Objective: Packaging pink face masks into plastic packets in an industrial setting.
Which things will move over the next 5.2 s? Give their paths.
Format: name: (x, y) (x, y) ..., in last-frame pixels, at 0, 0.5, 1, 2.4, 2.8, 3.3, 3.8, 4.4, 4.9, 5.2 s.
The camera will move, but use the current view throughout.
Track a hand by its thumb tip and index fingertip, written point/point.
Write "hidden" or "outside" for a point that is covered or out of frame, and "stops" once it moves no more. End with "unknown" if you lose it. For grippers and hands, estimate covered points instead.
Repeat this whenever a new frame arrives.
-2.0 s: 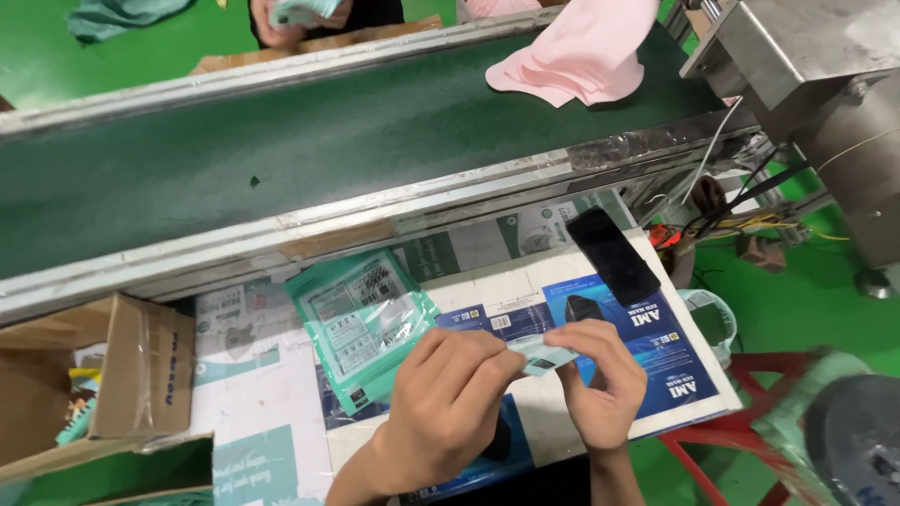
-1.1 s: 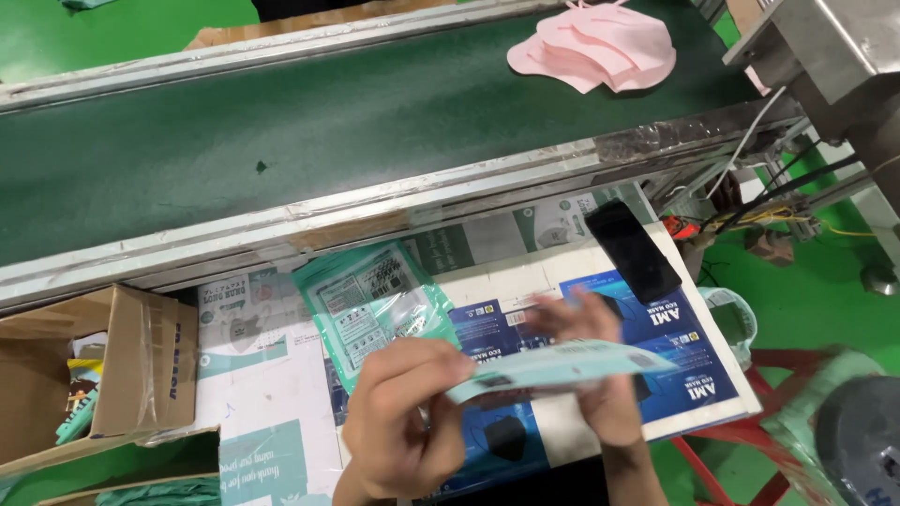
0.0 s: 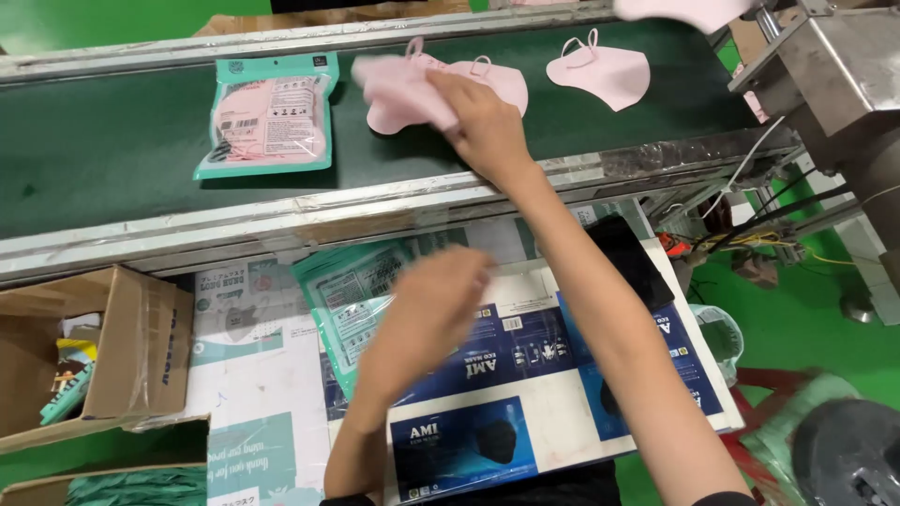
stack of pink masks: (429, 93) (415, 75) (559, 281) (580, 393) (563, 392) (662, 392) (598, 483) (656, 431) (603, 417) (622, 423)
teal plastic mask packet: (357, 298) (357, 298) (357, 298) (357, 298) (357, 298) (374, 297) (452, 366) (484, 361) (492, 364) (514, 381)
left hand: (487, 284)/(488, 274) (442, 226)/(415, 192) (529, 308)/(535, 272) (551, 424)/(552, 373) (536, 431)/(529, 398) (417, 379)/(426, 343) (503, 425)/(511, 398) (545, 454)/(564, 407) (598, 439)/(608, 418) (626, 478)/(646, 450)
right hand: (453, 111)/(437, 68) (449, 117)/(440, 70) (543, 383)/(556, 309) (551, 431)/(568, 359) (557, 428)/(561, 376) (637, 420)/(661, 384) (564, 463)/(538, 433) (612, 470)/(604, 422) (625, 435)/(617, 405) (604, 448)/(588, 405)

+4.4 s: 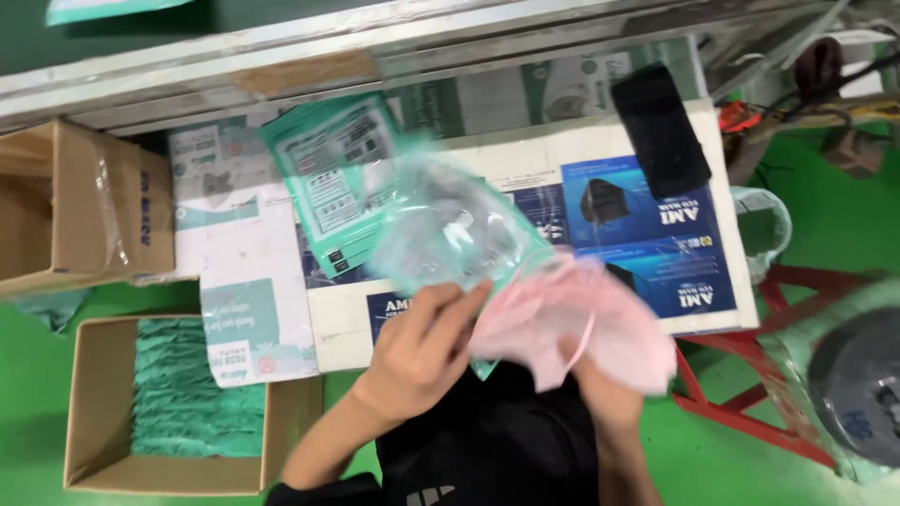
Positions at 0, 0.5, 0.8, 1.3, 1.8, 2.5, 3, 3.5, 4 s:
stack of pink masks: (570, 323) (539, 303) (511, 301) (539, 313) hidden hidden hidden hidden hidden
teal plastic mask packet: (457, 239) (476, 245) (498, 264) (531, 310) (613, 337) (505, 282) (490, 267) (499, 261) (421, 16)
left hand: (469, 334)/(490, 289) (538, 327)/(548, 306) (557, 369)/(580, 344) (561, 385)/(571, 373) (613, 398)/(633, 390) (443, 306)/(431, 276) (389, 271)/(356, 255) (359, 216)/(319, 202) (224, 209)/(122, 217)
right hand: (552, 360)/(553, 311) (592, 328)/(594, 298) (566, 338)/(562, 295) (561, 342)/(567, 318) (656, 376)/(670, 354) (528, 281)/(524, 257) (515, 262)/(512, 243) (553, 255)/(552, 260) (460, 124)/(472, 106)

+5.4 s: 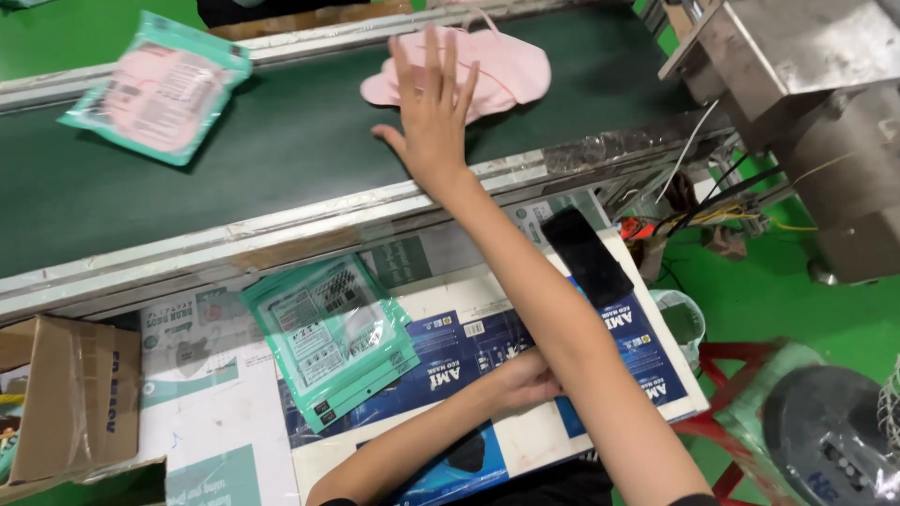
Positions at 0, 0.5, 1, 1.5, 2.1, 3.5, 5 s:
stack of pink masks: (461, 72) (372, 64) (512, 219) (524, 376) (527, 392) (530, 502) (530, 428)
teal plastic mask packet: (326, 330) (326, 330) (326, 330) (326, 330) (326, 330) (439, 344) (465, 391)
left hand: (570, 342)/(589, 350) (474, 266)/(479, 262) (517, 283)/(508, 248) (530, 403)/(520, 369) (551, 420)/(491, 336) (458, 430)/(473, 401) (560, 455)/(567, 428)
right hand: (376, 130)/(390, 45) (404, 102)/(403, 67) (499, 339)/(511, 270) (572, 395)/(637, 313) (539, 413)/(553, 350) (570, 476)/(536, 460) (563, 437)/(562, 382)

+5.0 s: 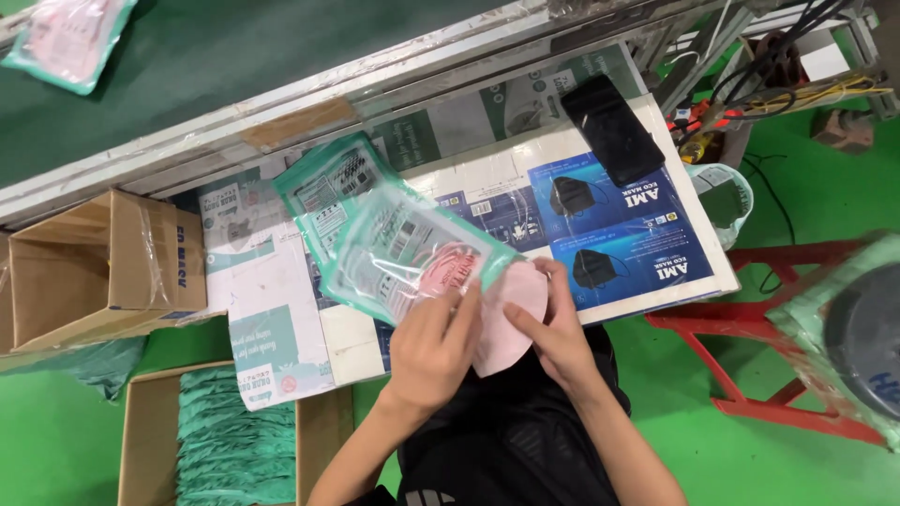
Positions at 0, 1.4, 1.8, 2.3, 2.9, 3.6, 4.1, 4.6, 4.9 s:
teal plastic mask packet: (415, 260) (576, 326) (505, 307) (459, 271) (421, 240) (425, 242) (438, 253) (333, 3) (122, 39)
left hand: (476, 309)/(474, 280) (537, 340)/(544, 310) (452, 308)/(457, 290) (387, 263)/(387, 245) (331, 229)/(325, 203) (290, 212)/(286, 193) (302, 223)/(281, 196) (210, 209)/(166, 181) (494, 340)/(516, 329)
right hand: (509, 308)/(526, 263) (593, 321)/(590, 305) (515, 312)/(499, 284) (472, 277)/(454, 250) (432, 233)/(417, 205) (466, 230)/(455, 208) (501, 229)/(494, 203) (346, 66)/(366, 11) outside

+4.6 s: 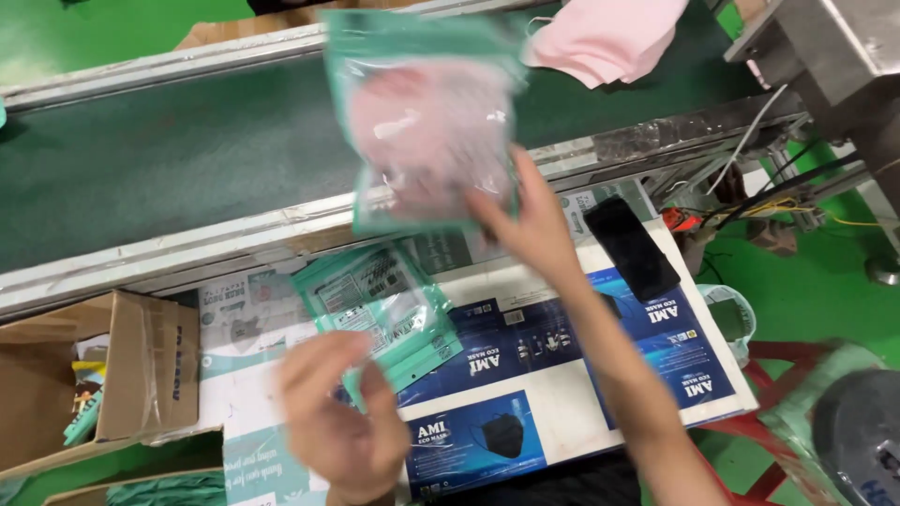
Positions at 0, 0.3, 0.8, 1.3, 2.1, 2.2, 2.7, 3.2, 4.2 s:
teal plastic mask packet: (426, 124) (194, 130) stops
stack of pink masks: (602, 38) (602, 38) (510, 64) (436, 63) (559, 246) (561, 283) (517, 346) (515, 347) (611, 308)
left hand: (374, 361)/(351, 341) (570, 457)/(589, 444) (634, 465)/(638, 476) (639, 430)/(642, 443) (551, 289)/(554, 274) (566, 337)/(570, 314) (543, 411)/(533, 351) (548, 402)/(534, 345) (462, 436)/(460, 405)
right hand: (468, 199)/(485, 148) (454, 115)/(479, 66) (440, 133)/(458, 69) (417, 114)/(419, 62) (572, 363)/(595, 323) (630, 357)/(703, 324) (563, 396)/(598, 332) (539, 412)/(556, 350) (613, 351)/(630, 317)

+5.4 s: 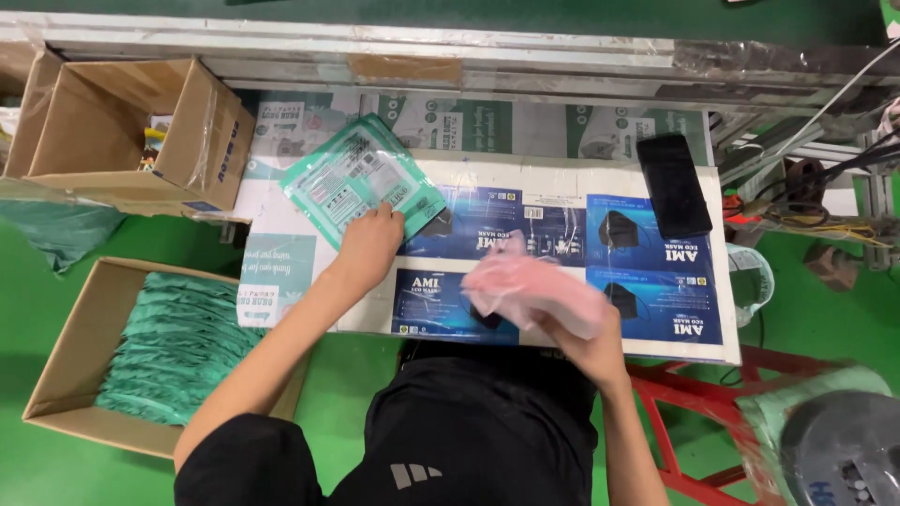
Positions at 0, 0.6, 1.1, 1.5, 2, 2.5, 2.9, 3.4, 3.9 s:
stack of pink masks: (534, 291) (485, 365) (535, 375) (650, 279) (563, 221) (562, 195) hidden hidden hidden
teal plastic mask packet: (361, 183) (402, 208) (489, 215) (549, 164) (531, 133) (565, 204) (592, 253) (616, 245) (587, 230)
teal plastic mask packet: hidden hidden (382, 219) (393, 196) stops
left hand: (380, 238)/(389, 224) (412, 248)/(427, 222) (469, 270)/(501, 240) (601, 247)/(628, 204) (572, 209)/(578, 195) (587, 246)/(597, 232) (585, 247)/(610, 228) (602, 236)/(619, 221) (568, 221)/(587, 200)
right hand: (539, 317)/(546, 286) (514, 376)/(486, 346) (556, 387)/(576, 327) (620, 292)/(650, 266) (587, 231)/(625, 208) (564, 242)/(588, 218) (608, 271)/(617, 237) (616, 258)/(631, 235) (601, 242)/(612, 222)

